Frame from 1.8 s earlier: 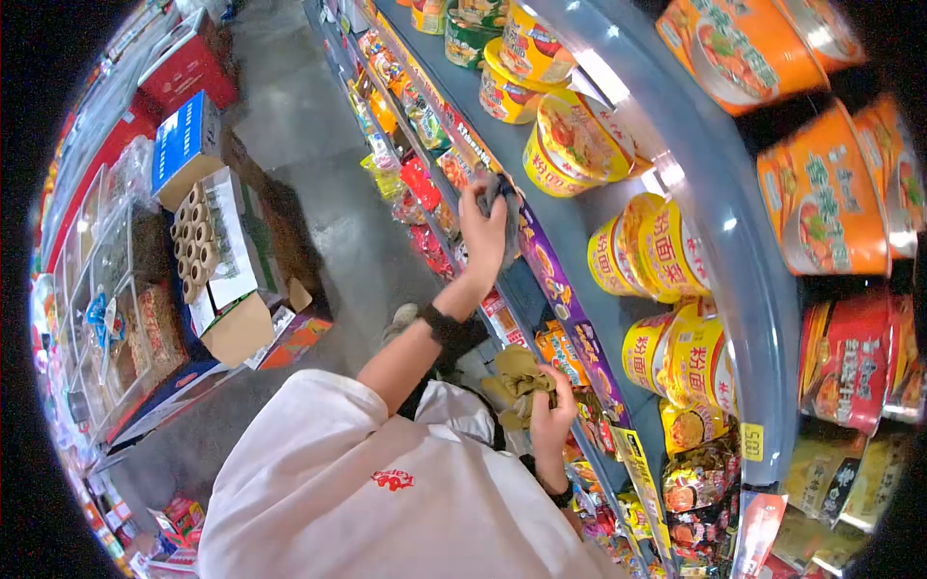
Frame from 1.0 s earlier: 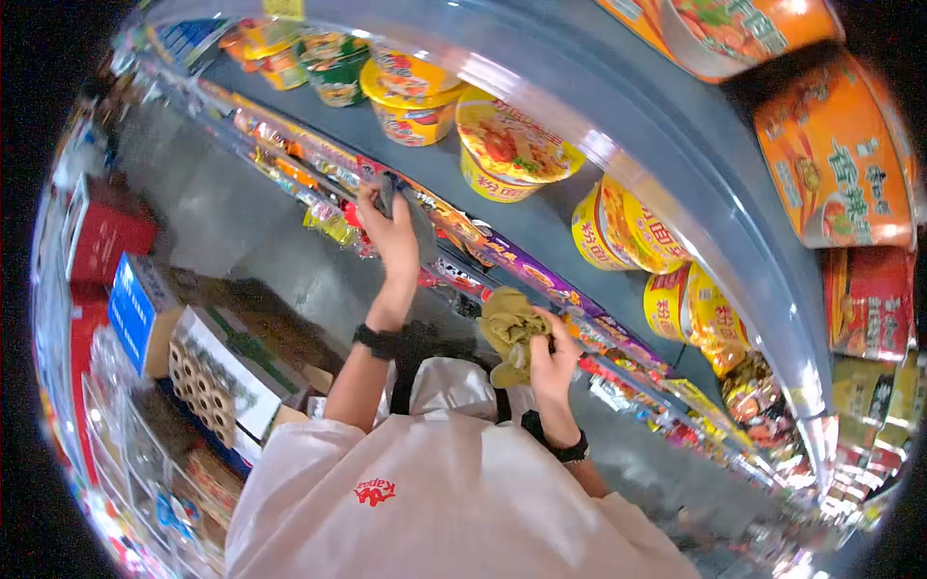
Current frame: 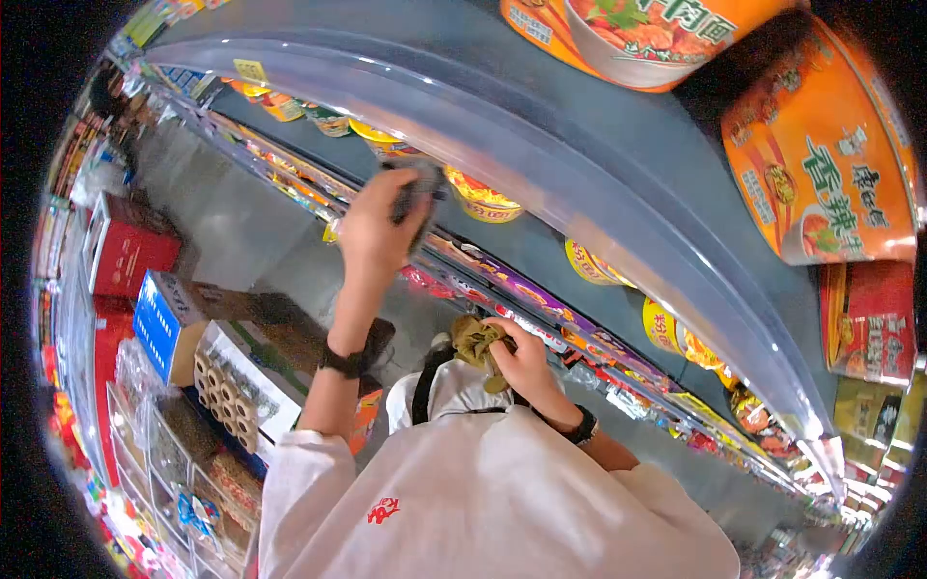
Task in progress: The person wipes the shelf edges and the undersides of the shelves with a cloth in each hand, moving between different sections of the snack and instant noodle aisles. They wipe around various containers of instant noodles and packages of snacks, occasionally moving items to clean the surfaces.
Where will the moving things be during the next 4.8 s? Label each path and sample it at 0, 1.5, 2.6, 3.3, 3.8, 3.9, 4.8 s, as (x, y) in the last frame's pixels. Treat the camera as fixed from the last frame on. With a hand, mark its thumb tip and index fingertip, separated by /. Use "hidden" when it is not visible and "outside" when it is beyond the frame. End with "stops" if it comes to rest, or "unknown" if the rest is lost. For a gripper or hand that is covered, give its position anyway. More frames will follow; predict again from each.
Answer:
gray cloth: (416, 191) (374, 267) (466, 322) stops
olive-yellow cloth: (479, 346) (523, 271) (501, 260) (521, 268) (523, 261) (525, 254) (565, 324)
left hand: (410, 192)/(399, 171) (365, 248)/(353, 232) (473, 318)/(444, 253) stops
right hand: (494, 344)/(488, 323) (555, 277)/(538, 240) (504, 236)/(512, 229) (532, 221)/(536, 199) (537, 266)/(532, 239) (542, 245)/(540, 217) (576, 314)/(579, 292)

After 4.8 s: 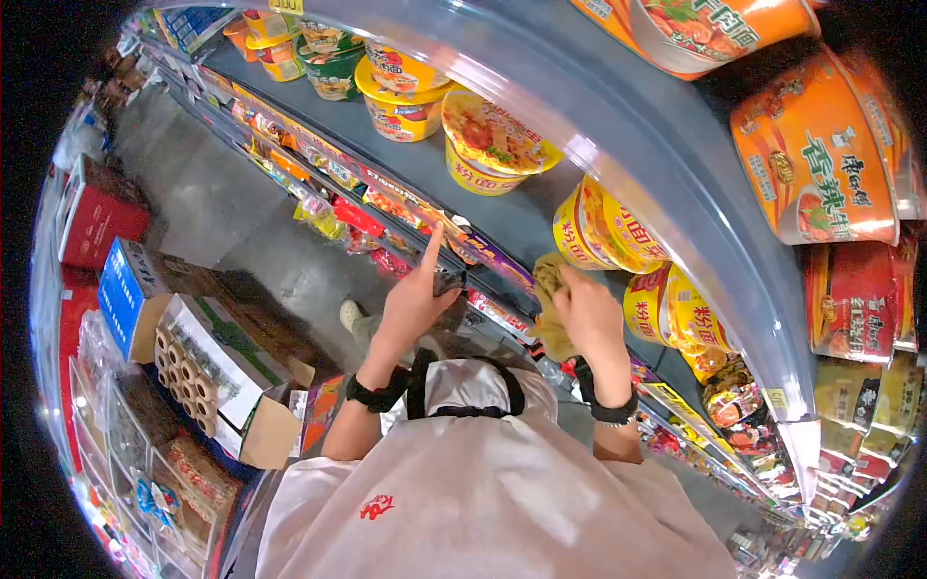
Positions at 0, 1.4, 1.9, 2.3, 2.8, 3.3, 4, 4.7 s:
gray cloth: (448, 289) (535, 253) (533, 265) (509, 226) (539, 250) (541, 267) (535, 255) (402, 271)
olive-yellow cloth: (550, 304) (576, 311) (576, 309) (572, 308) (570, 309) (573, 308) (579, 310) (571, 338)
left hand: (457, 294)/(433, 224) (572, 182)/(575, 165) (549, 205)/(556, 186) (558, 203)/(562, 180) (565, 188)/(564, 174) (541, 211)/(544, 193) (549, 200)/(545, 185) (378, 233)/(379, 210)
right hand: (563, 293)/(565, 273) (647, 263)/(625, 253) (648, 264)/(630, 248) (645, 264)/(623, 253) (645, 265)/(633, 250) (648, 266)/(636, 251) (649, 265)/(629, 252) (637, 307)/(618, 300)

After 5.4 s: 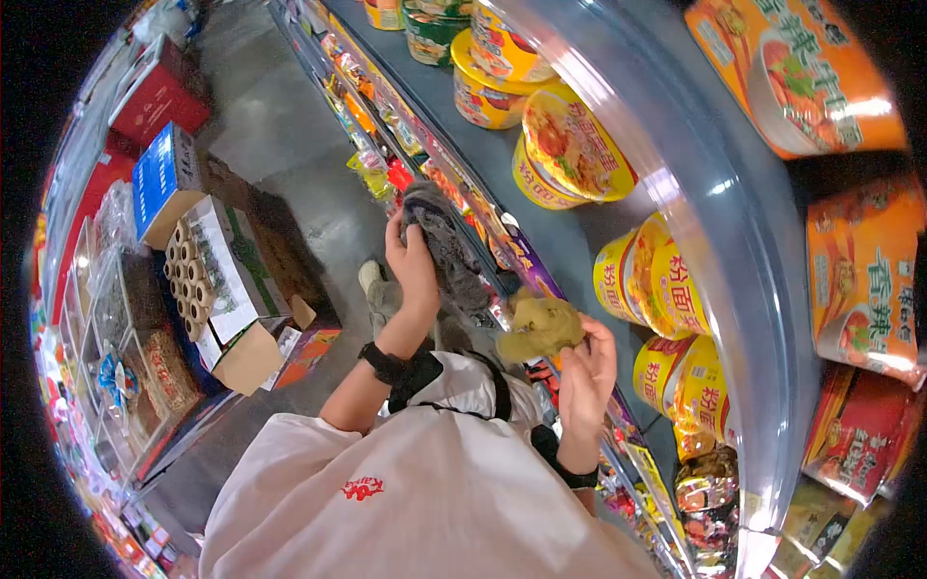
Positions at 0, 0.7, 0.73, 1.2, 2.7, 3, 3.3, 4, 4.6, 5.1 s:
gray cloth: (446, 249) (451, 184) (447, 182) (397, 123) (341, 50) (366, 82) (368, 82) (339, 57) (385, 154) (399, 162)
olive-yellow cloth: (540, 327) (527, 310) stops
left hand: (415, 222)/(415, 208) (439, 170)/(424, 159) (433, 164)/(418, 154) (379, 98)/(370, 96) (332, 36)/(326, 36) (359, 74)/(353, 63) (365, 75)/(360, 61) (332, 37)/(327, 27) (384, 129)/(388, 127) (412, 132)/(420, 128)
right hand: (567, 352)/(586, 321) (561, 326)/(576, 299) (562, 326)/(577, 299) (572, 322)/(582, 304) (581, 319)/(583, 309) (581, 318)/(585, 308) (580, 315)/(583, 307) (579, 319)/(583, 310) stops

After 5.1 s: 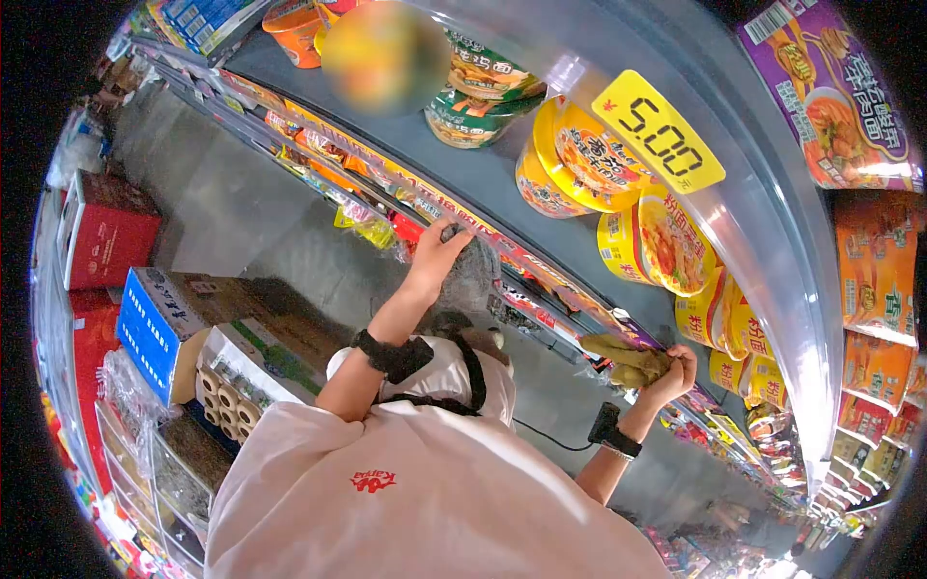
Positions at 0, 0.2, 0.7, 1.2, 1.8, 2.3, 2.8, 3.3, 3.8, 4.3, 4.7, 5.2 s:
gray cloth: (471, 271) (470, 265) (473, 277) (437, 294) (454, 263) (458, 266) (457, 266) (456, 263) (452, 262) (452, 262) (419, 214) (361, 171)
olive-yellow cloth: (629, 360) (629, 361) (628, 361) (614, 372) (623, 367) (532, 318) (561, 303) (639, 362) (588, 322) (600, 314) stops
left hand: (470, 231)/(473, 222) (471, 237)/(473, 227) (477, 244)/(474, 233) (448, 270)/(455, 259) (452, 225)/(446, 217) (451, 229)/(444, 218) (450, 229)/(443, 218) (450, 229)/(443, 218) (447, 232)/(442, 222) (448, 231)/(442, 220) (405, 193)/(395, 186) (324, 141)/(322, 139)
right hand: (673, 360)/(674, 352) (673, 360)/(674, 352) (673, 361)/(675, 350) (665, 376)/(676, 359) (672, 367)/(678, 353) (538, 346)/(548, 336) (566, 316)/(572, 314) (657, 363)/(664, 374) (623, 329)/(630, 335) (627, 324)/(635, 320) stops

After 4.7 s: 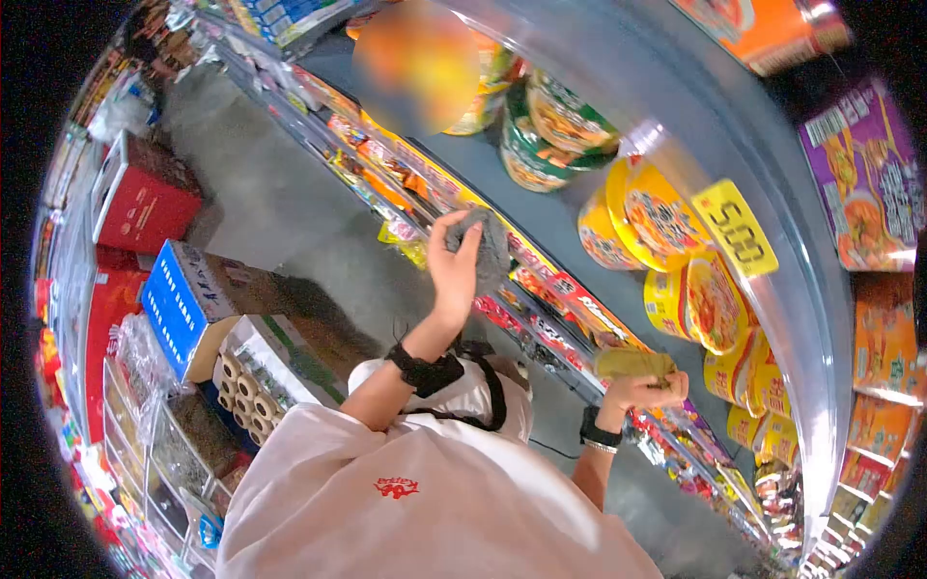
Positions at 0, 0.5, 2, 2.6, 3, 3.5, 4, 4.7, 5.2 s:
gray cloth: (485, 248) (430, 195) (511, 371) (544, 448) (535, 458) (477, 418) (446, 411) (457, 404) (458, 406)
olive-yellow cloth: (633, 365) (634, 365) (633, 381) (567, 455) (547, 422) (549, 336) (511, 303) (545, 356) (513, 324)
left hand: (476, 225)/(466, 217) (397, 159)/(395, 156) (526, 356)/(528, 340) (556, 460)/(555, 436) (536, 453)/(535, 430) (468, 398)/(469, 395) (437, 397)/(439, 394) (452, 392)/(450, 388) (457, 392)/(451, 386)
right hand: (662, 375)/(667, 375) (664, 373)/(666, 374) (663, 392)/(668, 390) (586, 449)/(579, 433) (546, 434)/(547, 418) (544, 349)/(559, 330) (529, 311)/(523, 289) (550, 358)/(547, 345) (522, 329)/(519, 316)

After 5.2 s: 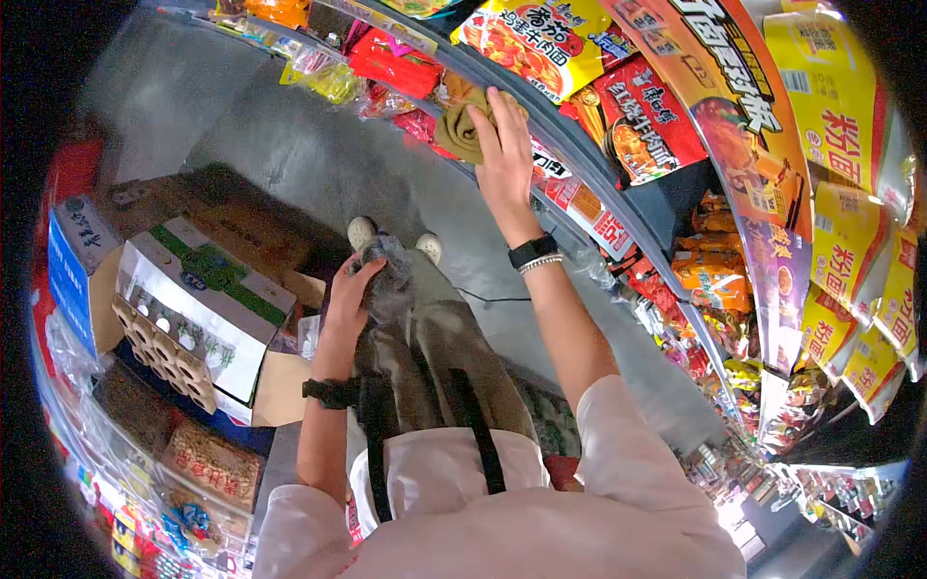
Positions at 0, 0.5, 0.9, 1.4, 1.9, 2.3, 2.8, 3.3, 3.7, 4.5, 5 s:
gray cloth: (387, 282) (407, 268) (389, 279) (399, 275) (452, 182) (471, 120) (526, 132) (382, 232) (353, 298) (363, 214) (405, 78)
olive-yellow cloth: (465, 126) (514, 162) (586, 224) (489, 144) (529, 273) (519, 247) (511, 250) (511, 186) (497, 136) (543, 191) (509, 291)
left hand: (381, 259)/(373, 250) (401, 250)/(390, 239) (379, 252)/(374, 240) (394, 256)/(381, 240) (421, 159)/(431, 158) (474, 85)/(465, 81) (545, 153)/(529, 119) (366, 204)/(363, 202) (351, 301)/(336, 298) (349, 214)/(324, 187) (410, 51)/(395, 34)
right hand: (483, 135)/(476, 110) (530, 176)/(524, 152) (596, 241)/(599, 217) (511, 157)/(499, 129) (550, 263)/(540, 250) (557, 209)/(530, 203) (540, 212)/(519, 207) (545, 157)/(521, 147) (546, 132)/(524, 118) (594, 197)/(566, 176) (546, 292)/(519, 263)

